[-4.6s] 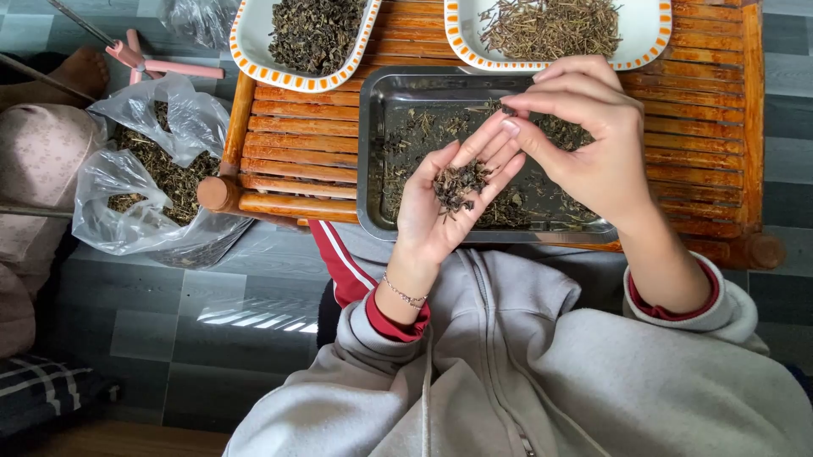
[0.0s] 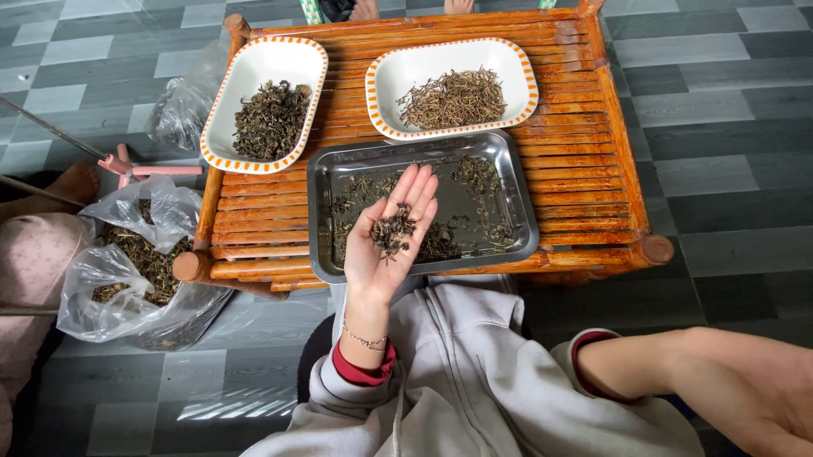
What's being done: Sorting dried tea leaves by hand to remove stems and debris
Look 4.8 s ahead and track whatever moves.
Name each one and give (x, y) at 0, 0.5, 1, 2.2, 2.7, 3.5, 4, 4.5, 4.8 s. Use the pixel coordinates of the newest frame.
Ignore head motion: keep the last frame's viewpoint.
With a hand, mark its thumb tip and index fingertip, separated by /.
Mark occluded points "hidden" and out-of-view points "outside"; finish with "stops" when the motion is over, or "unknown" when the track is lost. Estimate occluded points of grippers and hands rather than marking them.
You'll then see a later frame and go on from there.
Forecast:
left hand: (386, 203)/(413, 170) (395, 192)/(428, 160) (382, 193)/(411, 158) (389, 197)/(423, 171) (391, 195)/(407, 185) (384, 178)/(390, 184) (388, 198)/(416, 170) (385, 198)/(413, 168) (382, 193)/(415, 168)

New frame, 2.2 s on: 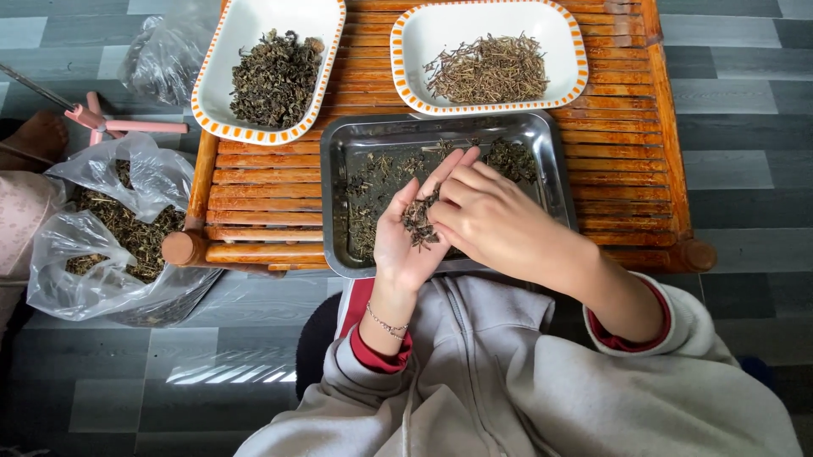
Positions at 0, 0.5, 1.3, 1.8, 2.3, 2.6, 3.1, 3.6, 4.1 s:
left hand: (418, 179)/(459, 151) (423, 178)/(446, 169) (423, 160)/(433, 169) (417, 181)/(448, 149) (415, 180)/(447, 147) (410, 174)/(449, 147) (409, 175)/(453, 169) (410, 174)/(455, 169) (410, 172)/(457, 162)
right hand: (437, 225)/(440, 223) (439, 227)/(436, 217) (432, 215)/(441, 215) (430, 218)/(433, 219) (485, 67)/(484, 58) (499, 57)/(500, 48) (431, 202)/(421, 196) (432, 204)/(430, 197) (437, 184)/(441, 182)

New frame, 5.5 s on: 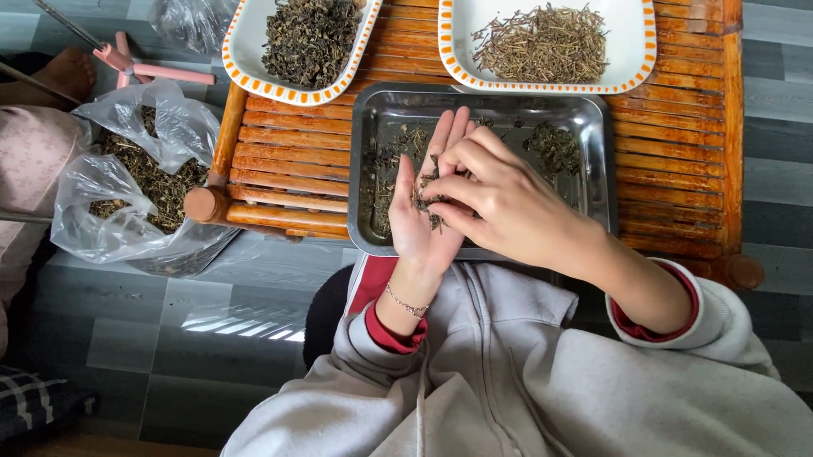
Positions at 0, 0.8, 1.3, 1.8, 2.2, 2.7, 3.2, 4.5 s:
handful of dried tea leaves: (429, 198) (428, 201) (442, 190) (446, 189) (442, 201) (450, 216) (451, 220) (458, 192)
left hand: (406, 152)/(448, 114) (412, 154)/(456, 118) (411, 150)/(454, 115) (414, 147)/(458, 113) (420, 150)/(465, 118) (432, 157)/(462, 147) (434, 156)/(474, 137) (429, 149)/(477, 120)
right hand: (430, 206)/(427, 192) (437, 212)/(446, 209) (533, 48)/(539, 53) (541, 46)/(536, 44) (460, 199)/(454, 185) (435, 190)/(436, 181) (433, 196)/(436, 192) (564, 25)/(579, 40)

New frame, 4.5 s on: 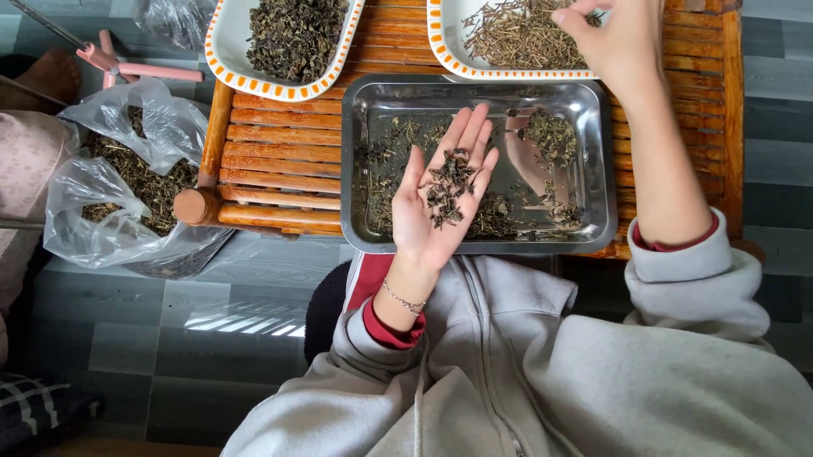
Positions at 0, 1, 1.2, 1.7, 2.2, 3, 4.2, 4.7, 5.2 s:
left hand: (418, 143)/(466, 112) (434, 153)/(472, 115) (440, 156)/(476, 115) (431, 151)/(470, 115) (432, 151)/(471, 116) (426, 145)/(473, 120) stops
right hand: (555, 9)/(571, 24) (458, 192)/(461, 183) (456, 191)/(458, 184) (473, 186)/(465, 182) (473, 166)/(470, 157) (449, 185)/(444, 175) (454, 182)/(451, 170) (539, 15)/(544, 8) (448, 190)/(450, 180)

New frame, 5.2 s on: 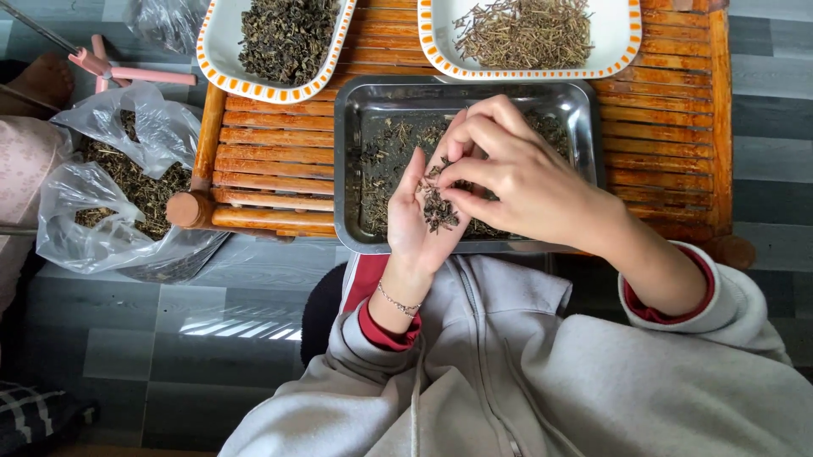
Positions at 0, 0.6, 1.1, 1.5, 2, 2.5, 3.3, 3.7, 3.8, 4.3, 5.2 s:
right hand: (441, 191)/(443, 181) (454, 177)/(463, 173) unknown

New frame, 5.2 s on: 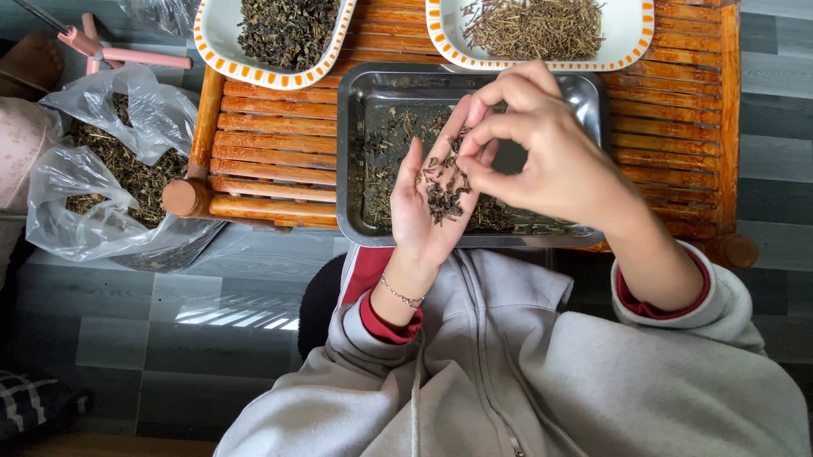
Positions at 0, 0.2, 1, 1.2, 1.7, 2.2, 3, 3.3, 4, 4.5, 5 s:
left hand: (420, 137)/(469, 105) (418, 136)/(464, 102) (409, 138)/(452, 95) (412, 138)/(453, 97) (417, 141)/(458, 99) (418, 139)/(462, 99) (419, 137)/(465, 99) (428, 136)/(476, 102) (429, 139)/(473, 102) (425, 139)/(471, 98) (428, 138)/(478, 100)
right hand: (463, 162)/(469, 159) (481, 119)/(486, 120) (476, 203)/(473, 179) (449, 224)/(446, 205) (445, 195)/(451, 186) (448, 205)/(446, 203) (453, 197)/(453, 189) (452, 188)/(444, 182) (441, 203)/(444, 198) (479, 180)/(491, 169) (471, 176)/(470, 166)

